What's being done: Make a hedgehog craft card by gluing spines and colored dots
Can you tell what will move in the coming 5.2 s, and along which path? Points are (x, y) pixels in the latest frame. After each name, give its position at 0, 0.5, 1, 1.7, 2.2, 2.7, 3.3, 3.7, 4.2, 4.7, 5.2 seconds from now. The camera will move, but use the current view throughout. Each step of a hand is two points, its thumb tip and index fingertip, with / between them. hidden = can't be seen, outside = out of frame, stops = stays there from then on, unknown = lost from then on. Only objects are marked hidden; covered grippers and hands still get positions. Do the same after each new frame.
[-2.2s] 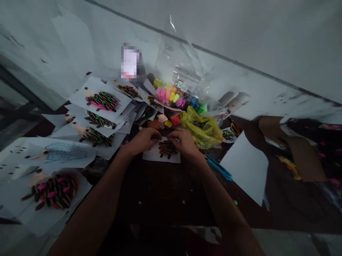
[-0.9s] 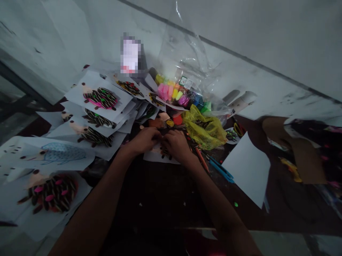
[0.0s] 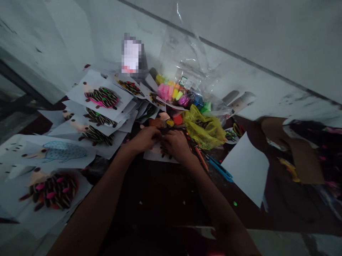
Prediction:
left hand: (158, 139)/(161, 141) (158, 139)/(162, 141) (160, 133)/(163, 133) (163, 131)/(163, 132) (161, 133)/(164, 133) (161, 134)/(165, 133) (159, 138)/(162, 139) (159, 130)/(164, 130) stops
right hand: (162, 139)/(161, 141) (186, 133)/(183, 136) (187, 135)/(181, 130) (183, 136)/(179, 132) (181, 137)/(178, 137) (182, 138)/(179, 136) (183, 137)/(179, 136) (191, 133)/(187, 133) (183, 130)/(182, 131) (185, 126)/(184, 127) (184, 131)/(182, 132)

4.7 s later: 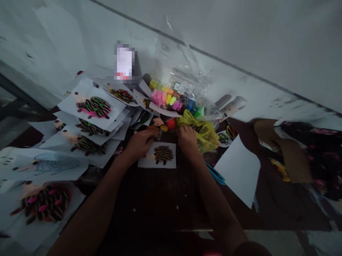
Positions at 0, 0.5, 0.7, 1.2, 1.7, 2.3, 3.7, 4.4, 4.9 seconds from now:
left hand: (152, 138)/(157, 139) (152, 138)/(158, 138) (151, 139)/(157, 137) (151, 142)/(155, 143) stops
right hand: (178, 131)/(178, 132) (177, 136)/(176, 136) (179, 135)/(177, 134) (169, 140)/(168, 142) (156, 147)/(157, 148) (158, 144)/(157, 144) (158, 144)/(158, 144) (157, 144)/(157, 145) (167, 137)/(166, 138)

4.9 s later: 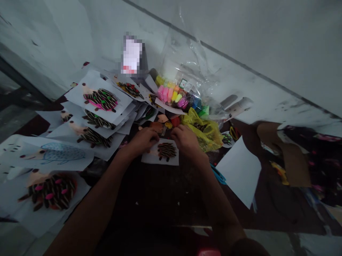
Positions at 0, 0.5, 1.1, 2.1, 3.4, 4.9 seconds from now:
right hand: (171, 135)/(171, 136) (186, 136)/(183, 137) (187, 133)/(184, 134) (182, 139)/(181, 140) (163, 142)/(160, 143) (188, 139)/(184, 139)

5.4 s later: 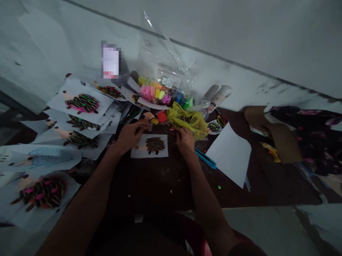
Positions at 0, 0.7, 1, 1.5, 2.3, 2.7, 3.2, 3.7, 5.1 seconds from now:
small yellow clay lump: (155, 122) (155, 122) (155, 122) (155, 122) (155, 122) (155, 122) (155, 122) (155, 122) (156, 128)
left hand: (144, 128)/(150, 128) (138, 123)/(142, 117) (144, 128)/(151, 125) (141, 132)/(154, 126) (143, 128)/(150, 126) (145, 125)/(148, 124) (140, 122)/(148, 117) (146, 126)/(154, 125) (157, 130)/(156, 125)
right hand: (178, 132)/(174, 130) (174, 133)/(170, 130) (173, 135)/(168, 131) (171, 134)/(167, 130) (171, 132)/(167, 129) (164, 121)/(163, 117) (164, 121)/(165, 115) (165, 120)/(165, 116) (159, 134)/(158, 133)

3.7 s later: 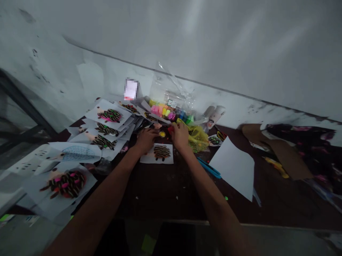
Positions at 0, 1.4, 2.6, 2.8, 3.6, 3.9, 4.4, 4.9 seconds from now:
small yellow clay lump: (162, 134) (163, 136) (165, 140) (166, 140) (166, 141) (167, 143) (165, 137) (164, 138)
left hand: (154, 136)/(160, 136) (165, 136)/(163, 133) (167, 146)/(165, 139) (166, 142)/(165, 139) (165, 142)/(165, 137) (166, 141)/(166, 137) (166, 135)/(164, 132) (166, 137)/(161, 134)
right hand: (170, 131)/(170, 128) (166, 139)/(165, 139) (166, 140)/(169, 141) (169, 140)/(169, 144) (170, 138)/(171, 143) (167, 139)/(169, 142) (166, 140)/(167, 140) (165, 141)/(165, 138)

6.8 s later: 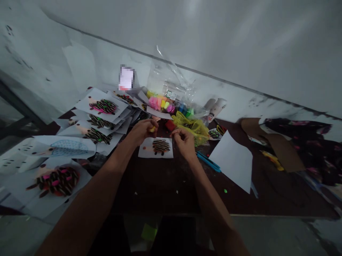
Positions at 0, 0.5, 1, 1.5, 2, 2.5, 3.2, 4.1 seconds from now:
left hand: (155, 128)/(157, 126) (154, 122)/(156, 125) (159, 120)/(157, 126) (154, 126)/(153, 130) stops
right hand: (174, 133)/(172, 135) (167, 135)/(165, 136) (169, 133)/(170, 139) (168, 134)/(169, 139) (166, 136)/(164, 137) (167, 132)/(166, 137) (165, 136)/(161, 136) (160, 141)/(156, 139)

